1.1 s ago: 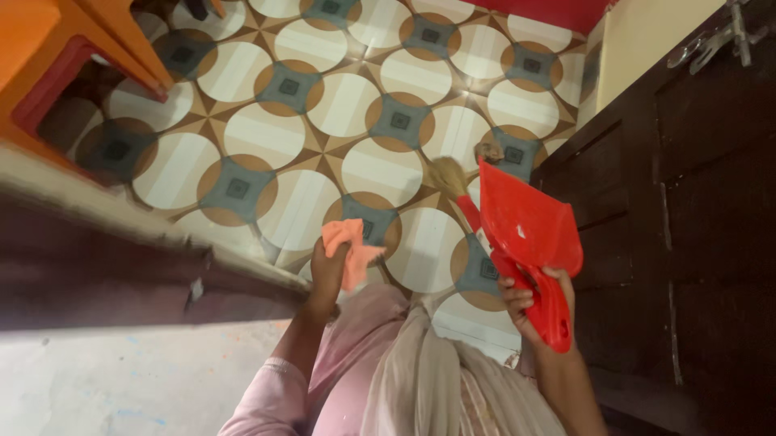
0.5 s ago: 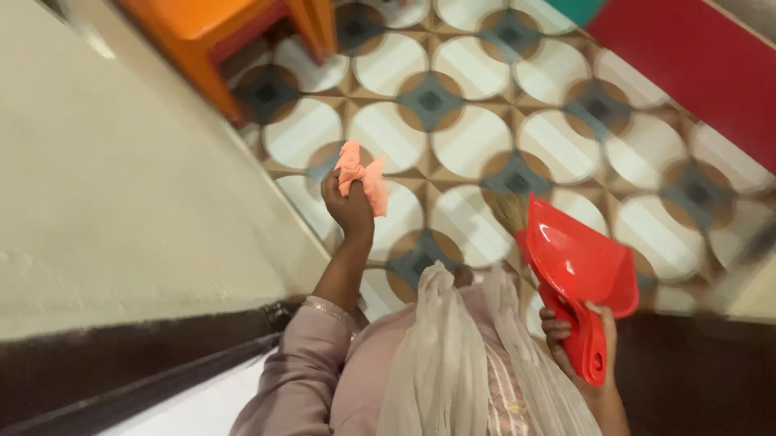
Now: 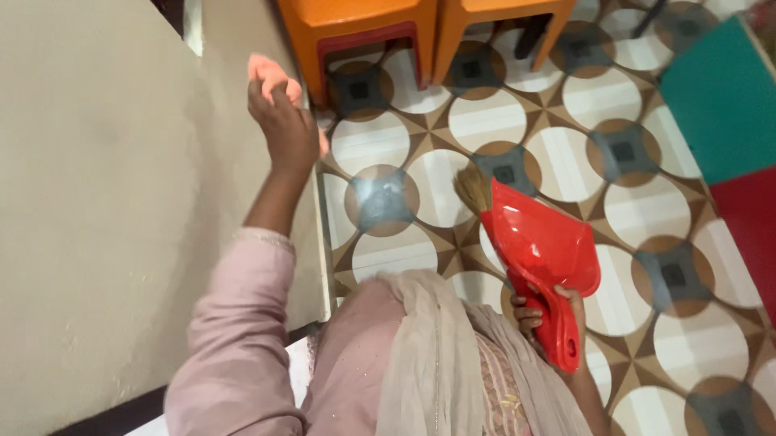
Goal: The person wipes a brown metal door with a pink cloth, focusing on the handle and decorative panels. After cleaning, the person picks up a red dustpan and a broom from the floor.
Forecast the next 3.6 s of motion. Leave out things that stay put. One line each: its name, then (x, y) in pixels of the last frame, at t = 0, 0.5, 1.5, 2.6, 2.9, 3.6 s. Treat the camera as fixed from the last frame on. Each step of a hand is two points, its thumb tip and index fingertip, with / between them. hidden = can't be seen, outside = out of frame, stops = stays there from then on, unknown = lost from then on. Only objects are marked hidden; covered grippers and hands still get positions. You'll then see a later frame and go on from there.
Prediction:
pink cloth: (278, 85) outside hidden hidden hidden hidden
red plastic dustpan: (546, 256) (546, 140) (513, 117) (669, 113) (602, 81) outside
red-handled broom: (487, 223) (491, 129) (466, 83) (720, 50) (687, 96) (679, 120)
left hand: (298, 110)/(284, 84) (235, 23)/(233, 0) (302, 75)/(293, 60) (623, 133)/(618, 146) (581, 103)/(586, 108) outside/(603, 8)
right hand: (558, 290)/(520, 285) (560, 163)/(526, 168) (523, 133)/(497, 142) (667, 124)/(642, 135) (670, 128)/(661, 132) (671, 139)/(664, 143)

